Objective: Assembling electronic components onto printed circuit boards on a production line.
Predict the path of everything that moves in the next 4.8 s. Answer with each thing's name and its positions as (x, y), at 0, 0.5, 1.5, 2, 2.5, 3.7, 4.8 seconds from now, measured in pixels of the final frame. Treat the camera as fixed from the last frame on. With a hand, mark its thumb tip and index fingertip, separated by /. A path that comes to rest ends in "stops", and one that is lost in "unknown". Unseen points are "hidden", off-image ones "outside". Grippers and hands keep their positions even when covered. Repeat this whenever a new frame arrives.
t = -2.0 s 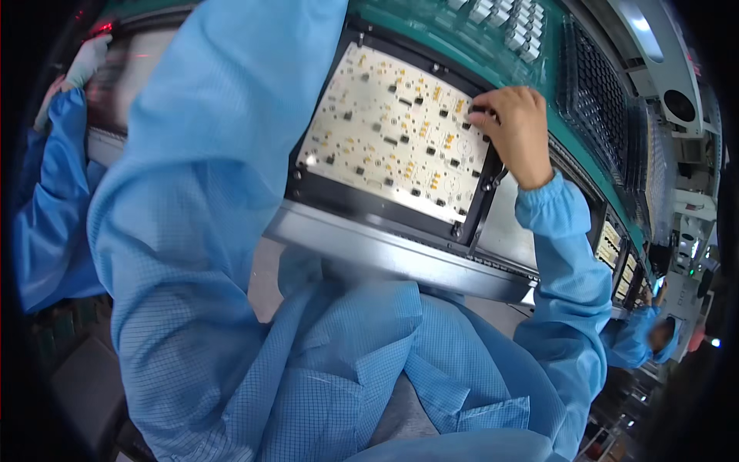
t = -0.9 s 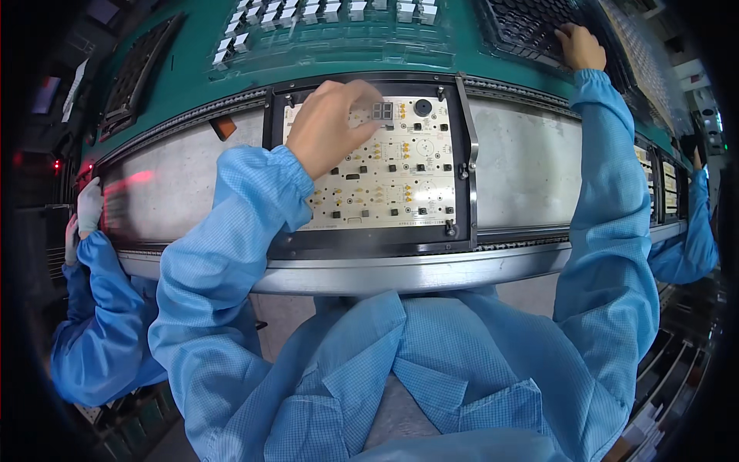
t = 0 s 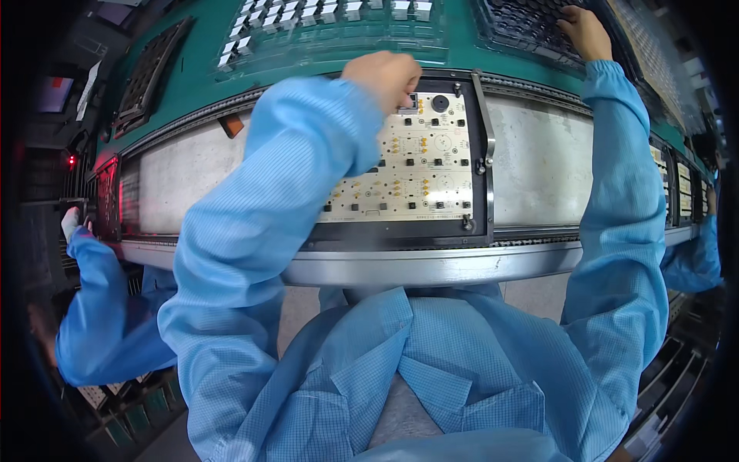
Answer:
round black buzzer: (562, 17) (486, 128) (449, 134) (450, 135) (508, 153) stops
two-digit LED display: hidden hidden hidden (375, 100) (424, 138) (406, 134) (489, 154)
left hand: (410, 98)/(398, 91) (287, 16)/(289, 3) (234, 39)/(244, 23) (372, 102)/(377, 81) (419, 141)/(419, 125) (407, 132)/(403, 121) (237, 36)/(241, 24)
right hand: (564, 25)/(567, 15) (495, 136)/(486, 115) (459, 140)/(462, 125) (459, 134)/(466, 124) (485, 129)/(496, 111) (544, 45)/(543, 29) (555, 21)/(558, 19)

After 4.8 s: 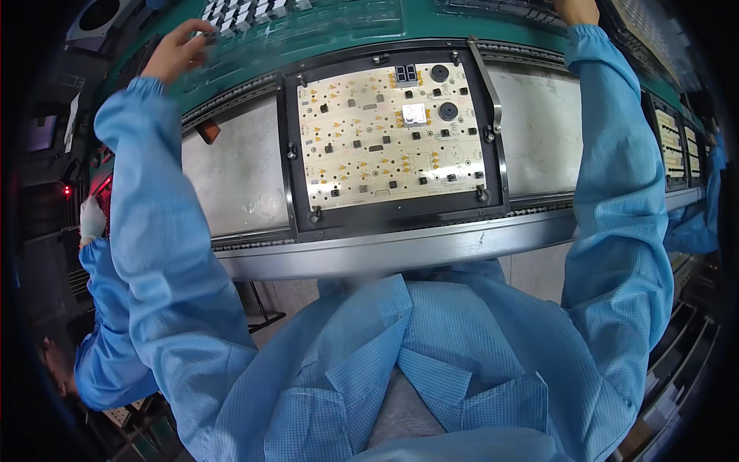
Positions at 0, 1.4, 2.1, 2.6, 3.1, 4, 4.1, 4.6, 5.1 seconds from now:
circuit board in black carrier: (391, 134) (391, 134) (391, 134) (391, 134) (391, 134) (508, 123) (539, 121) (654, 150) (654, 150)
circuit board in black carrier: hidden hidden hidden hidden hidden (134, 196) (134, 196) (134, 196) (149, 232)
round black buzzer: hidden (573, 154) (523, 189) (510, 187) (502, 189) (562, 169) (562, 169) hidden hidden
two-digit LED display: hidden (489, 156) (497, 169) (497, 169) (497, 169) (497, 169) (497, 169) hidden hidden
left hand: (211, 42)/(214, 30) (475, 148)/(479, 135) (386, 132)/(388, 112) (361, 122)/(364, 107) (359, 127)/(361, 111) (336, 127)/(338, 117) (335, 126)/(338, 116) (277, 160)/(276, 171) (190, 236)/(172, 233)
right hand: outside (528, 137)/(519, 113) (530, 159)/(525, 140) (533, 162)/(538, 141) (538, 166)/(540, 149) (576, 156)/(598, 134) (599, 156)/(623, 146) (548, 137)/(553, 134) (582, 193)/(580, 189)

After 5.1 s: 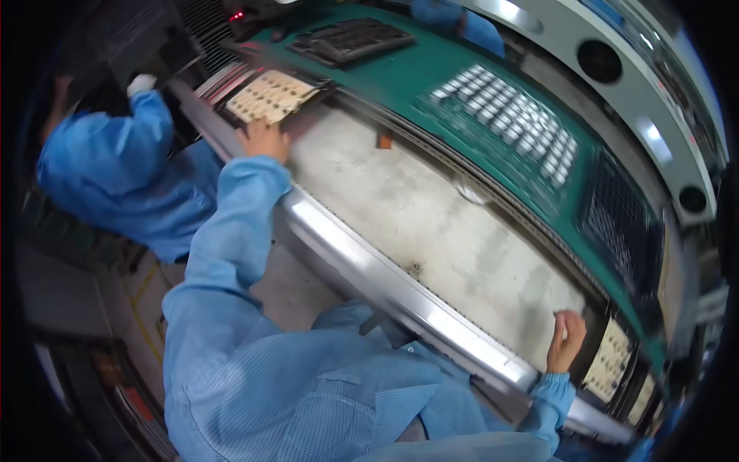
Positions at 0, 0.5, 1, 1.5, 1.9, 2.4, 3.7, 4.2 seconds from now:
circuit board in black carrier: (270, 97) (364, 142) (480, 206) stops
round black buzzer: hidden hidden hidden hidden (551, 200) (536, 208) (513, 202) (514, 205)
two-digit LED display: hidden hidden (453, 65) (452, 71) (486, 141) (489, 156) (495, 167) (495, 167)
left hand: (280, 137)/(270, 120) (388, 204)/(389, 194) (422, 76)/(434, 70) (421, 79)/(434, 70) (466, 159)/(472, 149) (473, 169)/(478, 159) (426, 72)/(429, 72) (460, 90)/(463, 79)
right hand: (559, 316)/(558, 314) (597, 205)/(609, 192) (606, 201)/(610, 201) (590, 187)/(600, 189) (548, 199)/(552, 189) (533, 208)/(535, 196) (516, 204)/(516, 192) (515, 200)/(518, 197)

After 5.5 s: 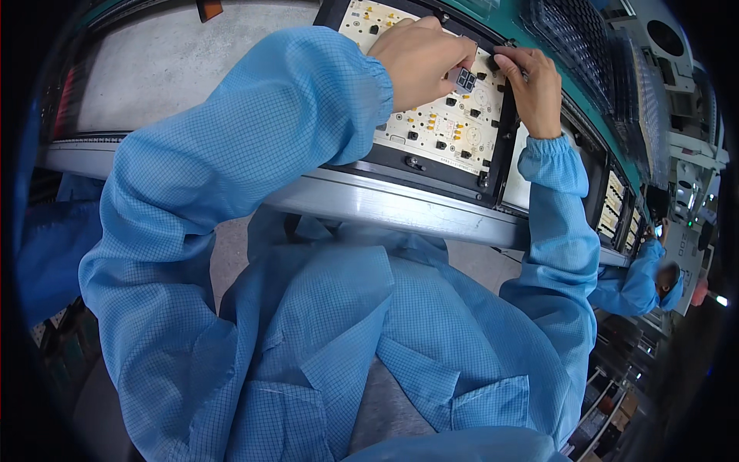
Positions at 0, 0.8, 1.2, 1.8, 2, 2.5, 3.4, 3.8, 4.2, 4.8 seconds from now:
round black buzzer: (494, 62) (505, 61) (498, 61) (496, 66) (501, 60) (556, 97) stops
round black buzzer: hidden hidden hidden hidden hidden hidden hidden (572, 93) (584, 115) (553, 119)
two-digit LED display: (464, 80) (470, 74) (469, 84) (543, 115) stops
two-digit LED display: hidden hidden hidden hidden hidden outside (546, 65) (517, 120) (540, 131) (537, 146)
left hand: (450, 83)/(456, 63) (449, 78)/(454, 59) (464, 87)/(458, 74) outside outside outside (451, 62)/(467, 43) (459, 116)/(470, 103) (480, 109)/(485, 103) (411, 60)/(423, 44)
right hand: (497, 58)/(501, 52) (496, 66)/(498, 46) (497, 68)/(500, 51) (504, 71)/(506, 61) (508, 71)/(510, 55) (571, 65)/(576, 58) (568, 19)/(573, 20) (545, 89)/(545, 72) (544, 105)/(545, 86) (528, 116)/(530, 100)

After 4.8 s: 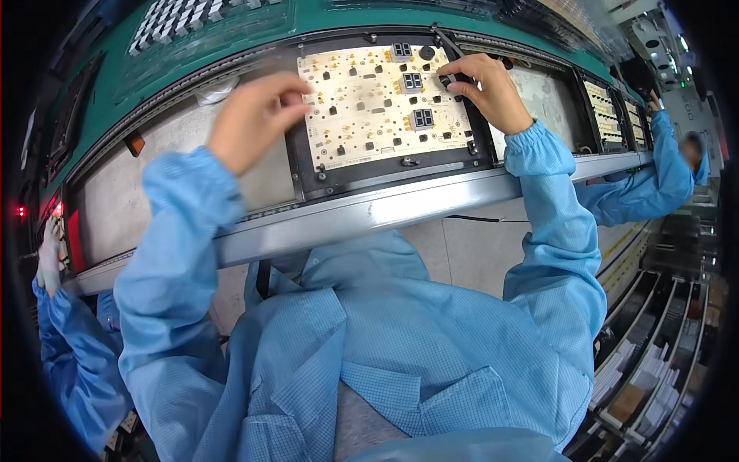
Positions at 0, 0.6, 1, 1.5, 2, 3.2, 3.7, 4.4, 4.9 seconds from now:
circuit board in black carrier: (387, 104) (387, 104) (387, 104) (387, 104) (387, 104) (387, 104) (387, 104) (478, 115) (519, 113)
circuit board in black carrier: hidden hidden hidden (65, 229) (65, 229) hidden hidden (85, 214) (105, 206)
round black buzzer: hidden hidden hidden hidden (489, 115) (499, 123) (504, 122) hidden hidden
left hand: (304, 111)/(307, 91) (186, 143)/(188, 131) (191, 151)/(194, 143) (204, 172)/(206, 163) (102, 202)/(101, 194) unknown
right hand: (453, 87)/(446, 70) (467, 90)/(466, 76) (470, 93)/(469, 80) (493, 24)/(506, 18) (494, 122)/(491, 105) (500, 125)/(501, 115) (501, 120)/(504, 115) (540, 133)/(545, 130) (568, 89)/(569, 82)

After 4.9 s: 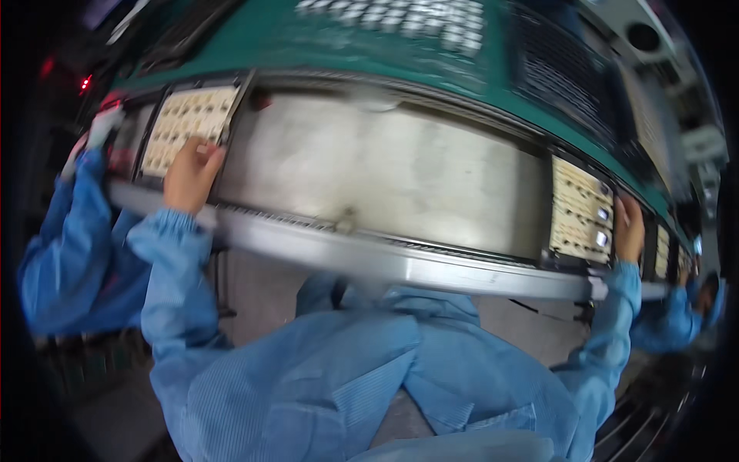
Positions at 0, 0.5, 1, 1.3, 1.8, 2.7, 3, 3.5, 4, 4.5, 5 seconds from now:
circuit board in black carrier: (581, 213) (594, 187) stops
circuit board in black carrier: (189, 131) (347, 150) stops
round black buzzer: hidden hidden hidden hidden hidden (465, 77) (448, 85) (513, 139) (500, 132) (484, 138) (512, 196)
two-digit LED display: hidden hidden hidden (375, 59) (369, 90) (365, 97) (383, 94) (459, 128) stops
left hand: (219, 152)/(212, 148) (357, 28)/(357, 19) (351, 7)/outside (369, 58)/(377, 43) (358, 97)/(362, 81) (361, 97)/(362, 85) (381, 92)/(378, 83) (457, 122)/(452, 119) (378, 22)/(384, 19) (375, 25)/(384, 19) (303, 131)/(322, 128)
right hand: (622, 203)/(625, 197) (579, 71)/(584, 65) (572, 63)/(576, 64) (576, 64)/(581, 64) (565, 58)/(568, 48) (464, 85)/(465, 72) (450, 97)/(447, 81) (511, 151)/(508, 134) (502, 143)/(498, 123) (492, 145)/(483, 128) (519, 183)/(511, 194)

